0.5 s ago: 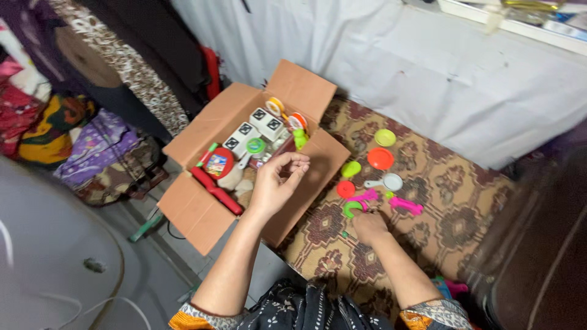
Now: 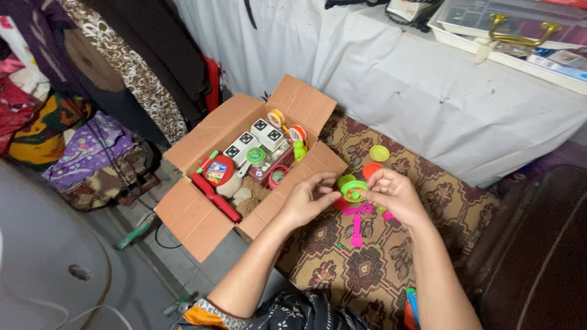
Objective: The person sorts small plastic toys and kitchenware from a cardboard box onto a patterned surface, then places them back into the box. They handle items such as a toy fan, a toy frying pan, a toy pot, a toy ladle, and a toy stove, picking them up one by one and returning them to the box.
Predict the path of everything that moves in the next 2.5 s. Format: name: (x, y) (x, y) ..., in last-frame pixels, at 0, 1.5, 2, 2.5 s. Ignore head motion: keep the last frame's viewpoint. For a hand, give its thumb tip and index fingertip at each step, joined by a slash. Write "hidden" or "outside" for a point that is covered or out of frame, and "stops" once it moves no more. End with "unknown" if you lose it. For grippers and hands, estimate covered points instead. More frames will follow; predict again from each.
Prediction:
green toy lid with orange pattern: (355, 192) (443, 194) (453, 169) (399, 182)
small white toy pan: hidden (388, 195) (417, 151) (377, 183)
left hand: (335, 196)/(335, 179) (374, 201)/(374, 194) (402, 169)/(399, 136) (367, 201)/(385, 161)
right hand: (362, 194)/(365, 188) (445, 201)/(452, 184) (454, 174)/(464, 157) (403, 189)/(409, 159)

